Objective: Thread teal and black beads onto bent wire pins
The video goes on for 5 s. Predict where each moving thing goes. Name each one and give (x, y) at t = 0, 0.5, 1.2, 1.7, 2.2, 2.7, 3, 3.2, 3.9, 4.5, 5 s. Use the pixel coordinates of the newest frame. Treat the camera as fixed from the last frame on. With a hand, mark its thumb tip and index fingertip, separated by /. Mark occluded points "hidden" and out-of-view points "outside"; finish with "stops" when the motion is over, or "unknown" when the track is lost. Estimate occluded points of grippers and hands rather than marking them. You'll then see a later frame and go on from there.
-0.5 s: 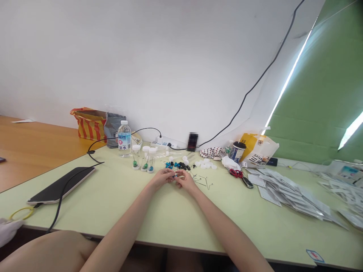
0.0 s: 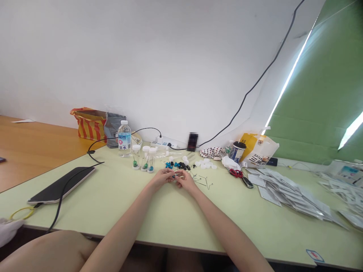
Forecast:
teal bead flower on a wire stem: (175, 176) (174, 177) (176, 180) (178, 182) (178, 182) (196, 168) (198, 166) (192, 166) (186, 167) (181, 167) (176, 172)
left hand: (175, 173)/(174, 174) (175, 172)/(174, 174) (179, 180)/(177, 179) (183, 163)/(182, 160) (190, 163)/(186, 159) unknown
right hand: (175, 176)/(175, 173) (176, 175)/(176, 174) (180, 171)/(175, 171) (185, 167)/(180, 172) (184, 167)/(181, 173) (207, 162)/(202, 163) (209, 163)/(206, 163) (203, 163)/(199, 162) unknown

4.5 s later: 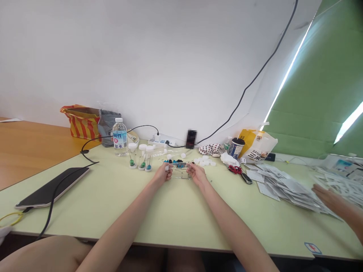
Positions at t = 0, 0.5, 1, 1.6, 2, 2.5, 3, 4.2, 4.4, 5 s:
teal bead flower on a wire stem: (180, 165) (174, 170) (171, 170) (167, 167) (169, 168) (170, 169) hidden (172, 168) (172, 168) hidden
thin green wire pin: hidden hidden hidden hidden (182, 173) (187, 165) (189, 165) hidden hidden hidden
white tube cap: hidden hidden hidden hidden hidden hidden hidden hidden (202, 164) (194, 163)
left hand: (169, 164)/(172, 166) (170, 164)/(171, 167) (173, 166)/(173, 168) (167, 163)/(168, 164) (169, 164)/(169, 165) (171, 165)/(171, 167) (177, 174)/(177, 171) (176, 170)/(176, 167) stops
right hand: (190, 163)/(191, 165) (184, 171)/(187, 170) (185, 169)/(188, 169) (178, 178)/(179, 178) (184, 173)/(183, 174) (191, 163)/(191, 164) (193, 161)/(196, 162) (200, 168)/(204, 160) (199, 168)/(201, 164) (193, 163)/(198, 161)

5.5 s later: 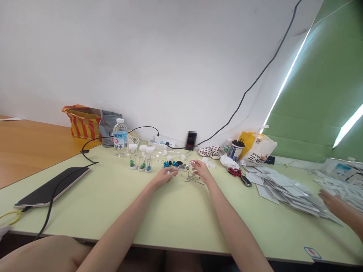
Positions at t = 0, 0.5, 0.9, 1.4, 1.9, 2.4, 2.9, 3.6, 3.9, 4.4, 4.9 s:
teal bead flower on a wire stem: hidden hidden hidden hidden hidden hidden hidden (164, 167) (163, 167) (159, 168) (155, 169)
clear plastic tube with white base: (176, 169) (178, 171) (178, 171) (178, 172) (178, 172) (177, 172) (177, 173) (164, 161) (158, 160) stops
white tube cap: (192, 165) (189, 166) (190, 168) (188, 168) (188, 168) (186, 169) (186, 170) (164, 154) (159, 150) stops
left hand: (177, 172)/(179, 172) (179, 174)/(179, 176) (179, 175)/(179, 177) (178, 175)/(178, 176) (178, 175)/(178, 176) (178, 175)/(178, 176) (179, 176)/(178, 175) (167, 167)/(160, 153) (163, 166)/(159, 150) (161, 164)/(158, 150) (173, 171)/(176, 162)
right hand: (192, 163)/(192, 163) (190, 163)/(191, 168) (191, 165)/(191, 170) (187, 166)/(189, 170) (187, 167)/(188, 169) (185, 167)/(187, 169) (184, 166)/(187, 169) (199, 164)/(198, 163) (197, 169)/(198, 166) (183, 173)/(184, 167) (181, 175)/(183, 172)

